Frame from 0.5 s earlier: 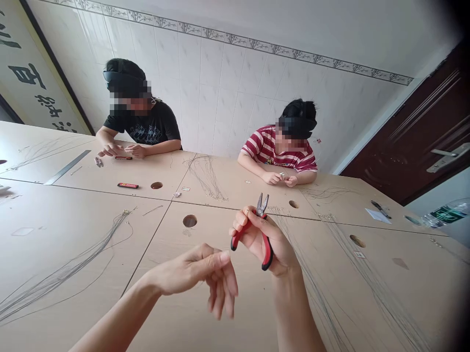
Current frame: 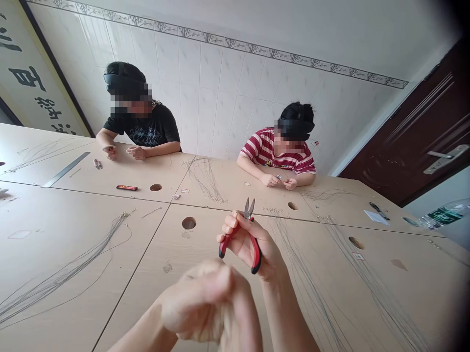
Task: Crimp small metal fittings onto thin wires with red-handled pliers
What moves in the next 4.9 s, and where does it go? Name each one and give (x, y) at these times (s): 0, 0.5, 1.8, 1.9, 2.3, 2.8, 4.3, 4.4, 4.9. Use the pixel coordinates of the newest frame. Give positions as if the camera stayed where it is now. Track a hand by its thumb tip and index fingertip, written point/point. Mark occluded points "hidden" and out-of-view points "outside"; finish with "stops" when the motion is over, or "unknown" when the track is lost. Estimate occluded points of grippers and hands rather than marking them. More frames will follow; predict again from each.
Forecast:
red-handled pliers: (245, 231) (235, 235) (252, 227) (252, 226) (251, 226) (251, 226) (227, 223) stops
thin metal wire: hidden (193, 225) (229, 213) (229, 213) (228, 214) (229, 215) (211, 208) (210, 208) (218, 208)
left hand: (226, 267)/(232, 336) (141, 186)/(167, 163) (221, 206)/(229, 221) (222, 207)/(228, 223) (223, 215)/(224, 225) (224, 216)/(226, 226) (204, 201)/(201, 211) (204, 200)/(201, 211) (212, 206)/(211, 216)
right hand: (238, 215)/(241, 221) (221, 225)/(221, 235) (237, 216)/(236, 218) (236, 216)/(235, 218) (235, 217)/(236, 223) (235, 217)/(235, 224) (222, 234)/(218, 225) (222, 233)/(217, 226) (227, 231)/(225, 229)

